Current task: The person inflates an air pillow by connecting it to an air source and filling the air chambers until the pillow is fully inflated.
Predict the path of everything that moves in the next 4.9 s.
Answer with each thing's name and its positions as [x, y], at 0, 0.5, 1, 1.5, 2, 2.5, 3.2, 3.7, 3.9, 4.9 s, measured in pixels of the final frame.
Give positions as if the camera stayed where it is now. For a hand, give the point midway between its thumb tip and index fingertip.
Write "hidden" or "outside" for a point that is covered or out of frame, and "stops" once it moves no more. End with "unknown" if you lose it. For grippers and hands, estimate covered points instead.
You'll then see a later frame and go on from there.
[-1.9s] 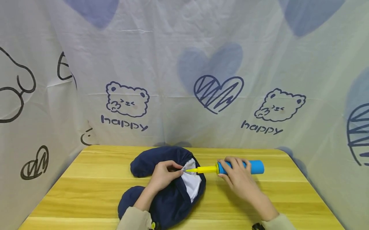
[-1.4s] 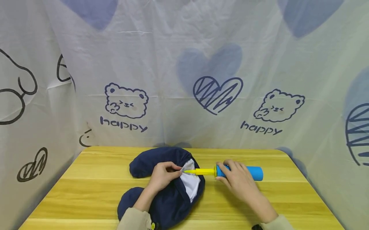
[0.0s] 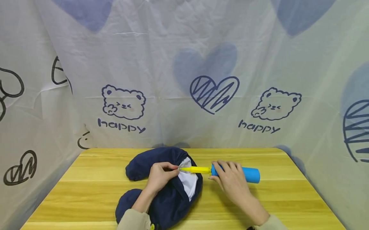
navy U-shaped inflatable neck pillow: [171, 190] [170, 189] [170, 189] [169, 183] [164, 182] [161, 180] [156, 178] [153, 177] [151, 177] [158, 179]
blue hand air pump with yellow nozzle: [219, 171] [219, 171] [219, 170] [214, 166] [210, 166] [208, 165] [213, 158] [223, 154] [222, 154] [206, 160]
left hand: [178, 167] [179, 167] [181, 163] [194, 163] [196, 164] [194, 163] [188, 159] [186, 156] [184, 155] [193, 159]
right hand: [208, 166] [208, 166] [209, 165] [204, 161] [200, 162] [198, 161] [204, 157] [214, 152] [215, 151] [199, 157]

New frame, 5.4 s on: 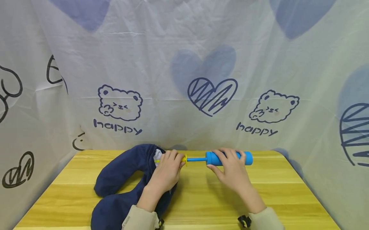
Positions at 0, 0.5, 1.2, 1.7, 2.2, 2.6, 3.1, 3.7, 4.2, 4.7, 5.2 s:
navy U-shaped inflatable neck pillow: [148, 180] [141, 179] [147, 179] [154, 182] [150, 181] [142, 179] [139, 178] [144, 179] [152, 181] [151, 181] [143, 178]
blue hand air pump with yellow nozzle: [213, 158] [222, 155] [211, 159] [204, 163] [210, 160] [218, 156] [221, 155] [214, 159] [206, 162] [204, 161] [214, 157]
left hand: [183, 158] [176, 154] [184, 158] [192, 161] [186, 158] [178, 154] [175, 153] [181, 156] [190, 159] [189, 158] [180, 154]
right hand: [207, 156] [216, 152] [204, 157] [198, 160] [203, 156] [213, 153] [216, 152] [208, 155] [199, 158] [199, 158] [208, 153]

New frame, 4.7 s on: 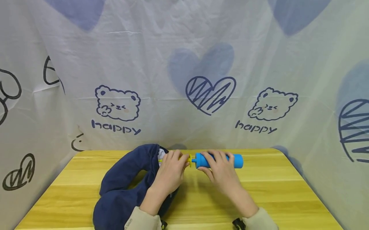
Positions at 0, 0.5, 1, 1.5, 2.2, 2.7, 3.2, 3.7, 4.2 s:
navy U-shaped inflatable neck pillow: [150, 181] [142, 178] [138, 179] [143, 178] [152, 182] [143, 179] [136, 177] [141, 179] [148, 181]
blue hand air pump with yellow nozzle: [203, 160] [212, 156] [216, 154] [210, 156] [202, 161] [210, 157] [218, 154] [212, 157] [206, 159]
left hand: [188, 158] [179, 153] [174, 152] [180, 154] [190, 158] [180, 154] [173, 152] [179, 154] [187, 157]
right hand: [198, 158] [207, 153] [213, 151] [207, 153] [198, 158] [206, 154] [214, 150] [208, 153] [202, 156]

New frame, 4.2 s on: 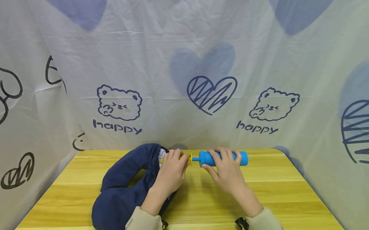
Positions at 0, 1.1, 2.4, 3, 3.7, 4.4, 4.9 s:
navy U-shaped inflatable neck pillow: [149, 180] [145, 180] [147, 180] [153, 182] [149, 180] [139, 178] [142, 177]
blue hand air pump with yellow nozzle: [207, 159] [214, 156] [210, 158] [203, 161] [210, 158] [221, 153] [215, 154]
left hand: [188, 157] [183, 155] [185, 157] [191, 159] [187, 157] [176, 152] [181, 153]
right hand: [203, 156] [210, 152] [206, 155] [199, 158] [206, 154] [217, 150] [210, 151]

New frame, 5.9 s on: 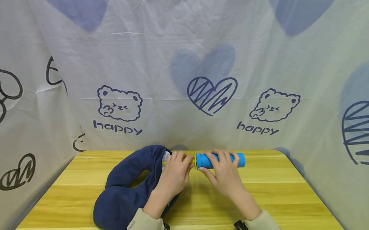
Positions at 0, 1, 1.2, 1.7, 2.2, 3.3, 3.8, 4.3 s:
navy U-shaped inflatable neck pillow: [153, 182] [143, 179] [140, 178] [145, 180] [151, 182] [148, 181] [140, 178] [139, 180]
blue hand air pump with yellow nozzle: [204, 161] [218, 155] [220, 154] [214, 157] [206, 161] [212, 157] [220, 155] [219, 156]
left hand: [192, 159] [181, 154] [178, 153] [184, 157] [191, 159] [186, 157] [178, 154] [178, 155]
right hand: [200, 158] [214, 152] [216, 151] [209, 154] [202, 158] [208, 155] [215, 151] [215, 153]

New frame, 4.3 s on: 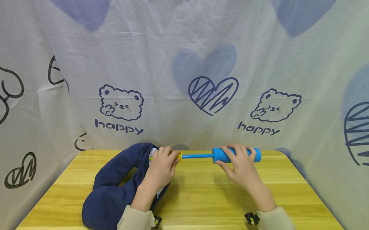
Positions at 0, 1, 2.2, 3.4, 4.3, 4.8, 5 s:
navy U-shaped inflatable neck pillow: [140, 179] [152, 181] [142, 180] [147, 179] [153, 181] [147, 178] [144, 178]
blue hand air pump with yellow nozzle: [220, 155] [205, 161] [220, 156] [213, 157] [206, 161] [214, 156] [218, 155]
left hand: [179, 154] [192, 160] [181, 155] [186, 157] [192, 159] [186, 155] [183, 154]
right hand: [216, 153] [200, 158] [215, 153] [208, 154] [202, 157] [210, 153] [213, 152]

